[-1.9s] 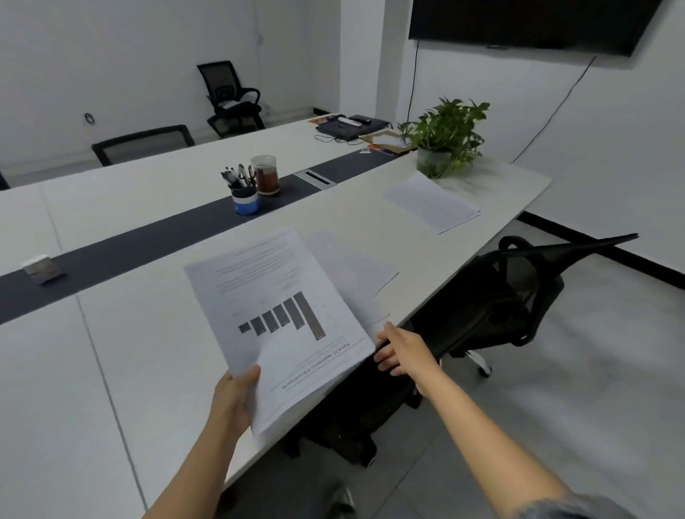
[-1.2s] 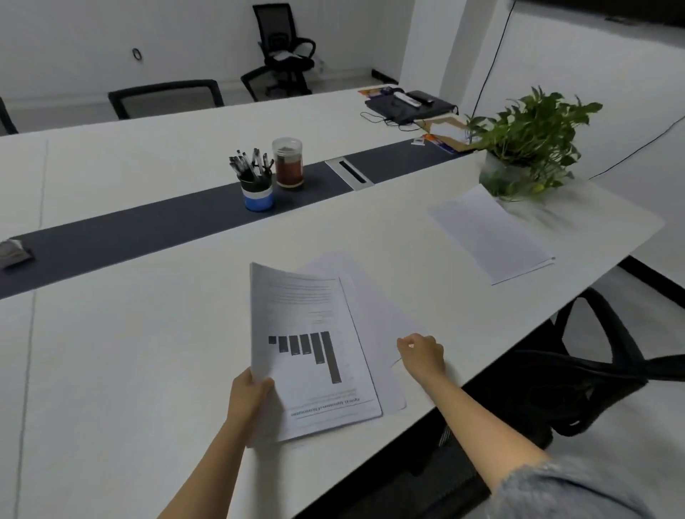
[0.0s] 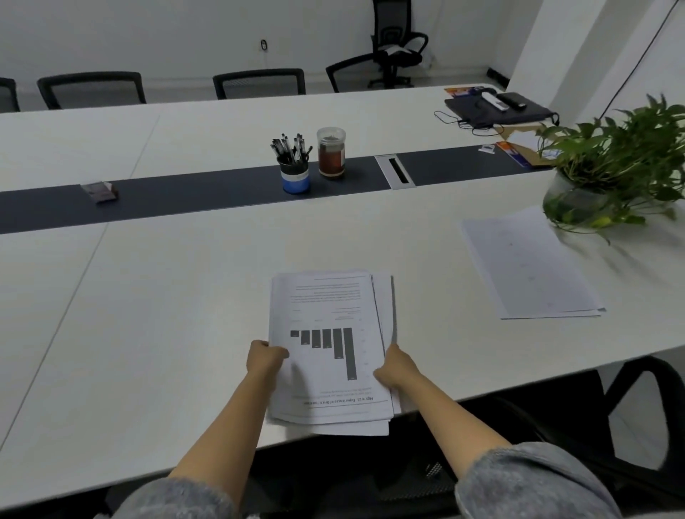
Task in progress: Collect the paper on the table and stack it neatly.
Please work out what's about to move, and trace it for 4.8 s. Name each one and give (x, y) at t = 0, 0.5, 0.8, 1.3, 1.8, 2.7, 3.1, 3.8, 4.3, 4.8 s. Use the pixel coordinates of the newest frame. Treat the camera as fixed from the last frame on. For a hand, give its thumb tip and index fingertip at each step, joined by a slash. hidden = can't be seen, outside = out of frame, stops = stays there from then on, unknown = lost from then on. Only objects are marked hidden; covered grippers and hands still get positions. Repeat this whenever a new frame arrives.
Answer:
printed paper stack with bar chart: (329, 348) (331, 356) (325, 363) (320, 306) (310, 311) (318, 306) (389, 293) (409, 331) (404, 333) (355, 305)
white sheets with handwritten words: (530, 265) (530, 265) (530, 265) (530, 265) (530, 265) (530, 265) (530, 265) (532, 263) (463, 271) (424, 319)
left hand: (282, 356)/(275, 351) (300, 362)/(286, 361) (288, 378)/(295, 364) (282, 334)/(282, 301) (270, 313)/(272, 280) (286, 309)/(288, 301) (358, 286)/(353, 281) (378, 328)/(365, 324) (361, 312)/(370, 316) (386, 331)/(367, 323)
right hand: (381, 368)/(387, 356) (382, 384)/(391, 358) (380, 389)/(384, 367) (370, 315)/(369, 283) (371, 296)/(367, 272) (367, 280)/(364, 286) (487, 295)/(484, 299) (505, 309)/(519, 304) (489, 335)/(479, 329) (435, 376)/(421, 357)

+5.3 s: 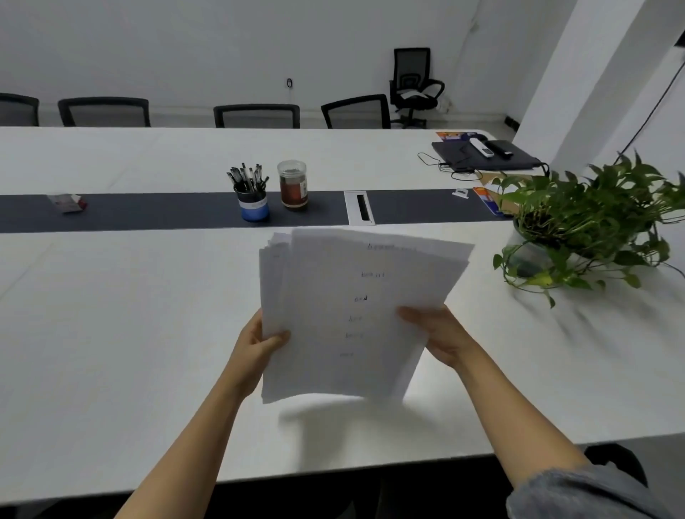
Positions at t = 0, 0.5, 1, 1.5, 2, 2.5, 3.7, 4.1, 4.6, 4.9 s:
white sheets with handwritten words: (355, 316) (326, 320) (327, 336) (306, 328) outside outside hidden hidden hidden hidden
left hand: (291, 337)/(291, 309) (287, 323)/(287, 300) (284, 333)/(283, 312) (262, 329)/(263, 321) outside outside unknown
right hand: (399, 315)/(388, 294) (373, 307)/(367, 294) (377, 318)/(368, 304) (350, 292)/(352, 292) outside outside unknown

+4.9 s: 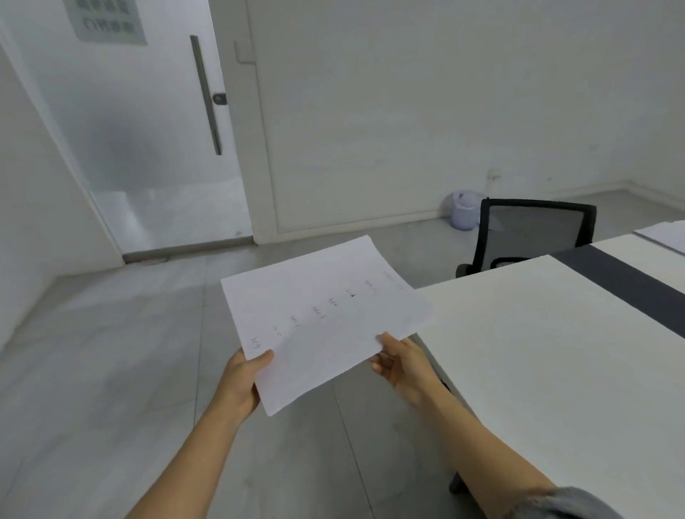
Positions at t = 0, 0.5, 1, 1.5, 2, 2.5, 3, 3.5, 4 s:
white sheets with handwritten words: (321, 319) (334, 240) (372, 195) (425, 164) (504, 159) (560, 165) (611, 164) outside outside
left hand: (275, 354)/(277, 337) (293, 242)/(300, 235) (341, 194)/(347, 191) (402, 163)/(407, 161) (482, 158)/(486, 161) (539, 166)/(544, 165) (589, 168)/(594, 165) (662, 188)/(674, 190) (683, 223)/outside
right hand: (380, 336)/(381, 342) (389, 255)/(385, 257) (411, 209)/(409, 205) (454, 177)/(454, 174) (535, 168)/(535, 163) (597, 169)/(595, 170) (590, 173)/(597, 175) (662, 212)/(676, 217) (663, 231)/(672, 237)

